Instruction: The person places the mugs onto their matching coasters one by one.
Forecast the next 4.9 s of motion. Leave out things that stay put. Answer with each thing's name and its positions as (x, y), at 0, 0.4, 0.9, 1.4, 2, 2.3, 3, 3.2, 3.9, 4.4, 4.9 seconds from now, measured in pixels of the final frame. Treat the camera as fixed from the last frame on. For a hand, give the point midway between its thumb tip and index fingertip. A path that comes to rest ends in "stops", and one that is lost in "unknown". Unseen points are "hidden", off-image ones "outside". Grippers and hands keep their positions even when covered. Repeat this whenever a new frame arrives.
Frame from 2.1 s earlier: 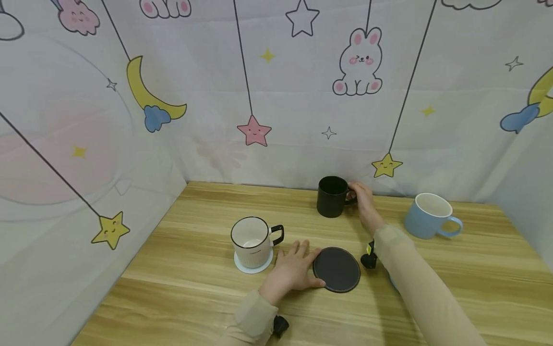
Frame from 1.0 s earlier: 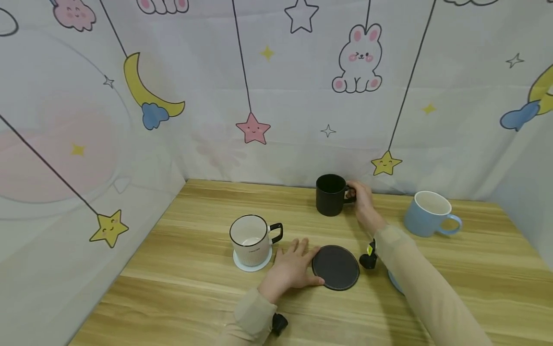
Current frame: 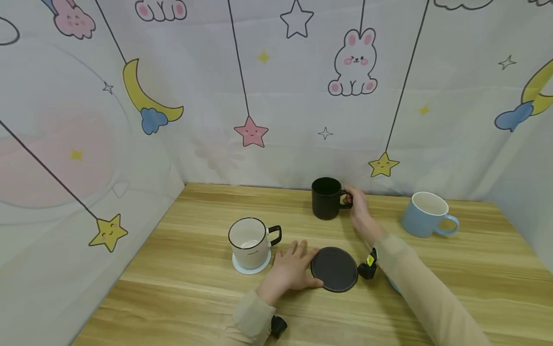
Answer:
black mug: (327, 198) (328, 197) (333, 196) (336, 201) (337, 207) (339, 211) (342, 225) (342, 230) (344, 241) (344, 249) (344, 252)
right hand: (341, 190) (343, 189) (347, 188) (352, 193) (355, 198) (357, 202) (362, 215) (361, 219) (363, 229) (364, 237) (365, 241)

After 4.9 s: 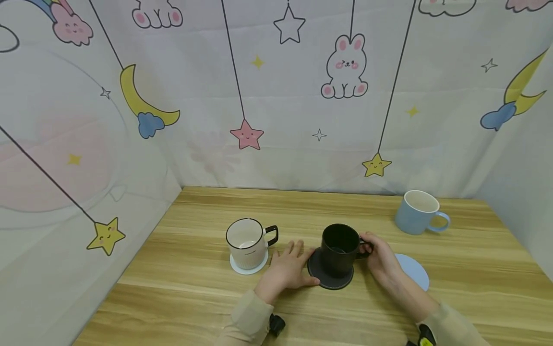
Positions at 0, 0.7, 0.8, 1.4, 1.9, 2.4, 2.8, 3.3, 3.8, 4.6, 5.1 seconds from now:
right hand: (359, 238) (355, 240) (354, 240) (351, 240) (349, 241) (347, 240) (347, 238) (353, 240) (358, 242) (373, 242) (385, 239)

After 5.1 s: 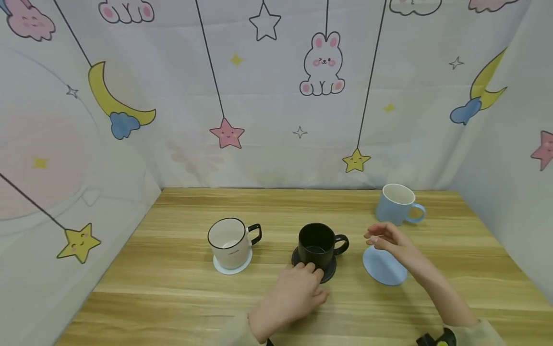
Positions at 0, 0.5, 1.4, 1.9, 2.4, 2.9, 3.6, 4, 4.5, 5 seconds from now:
left hand: (318, 284) (336, 287) (356, 271) (361, 266) (365, 261) stops
right hand: (364, 233) (380, 224) (402, 217) (404, 212) (410, 208) (415, 205) (411, 199) (410, 199) (407, 202) (406, 206)

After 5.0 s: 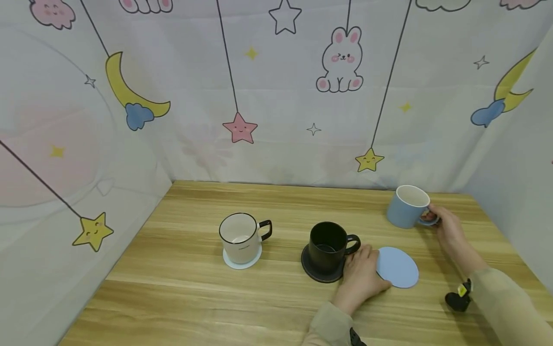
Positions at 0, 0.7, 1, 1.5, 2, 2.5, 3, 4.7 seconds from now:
light blue mug: (409, 207) (408, 207) (408, 206) (408, 206) (407, 208) (408, 211) (409, 214) (406, 231)
right hand: (421, 209) (423, 208) (423, 208) (423, 208) (423, 210) (424, 212) (426, 217) (424, 230)

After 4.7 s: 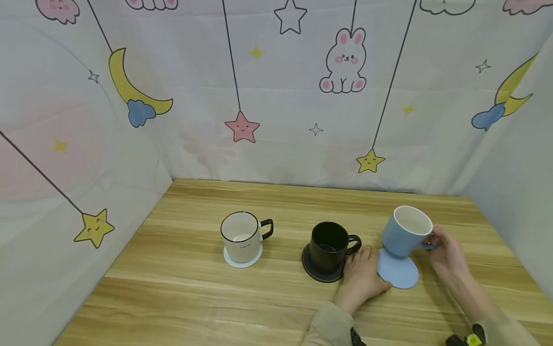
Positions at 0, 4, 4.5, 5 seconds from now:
light blue mug: (407, 232) hidden hidden (407, 256)

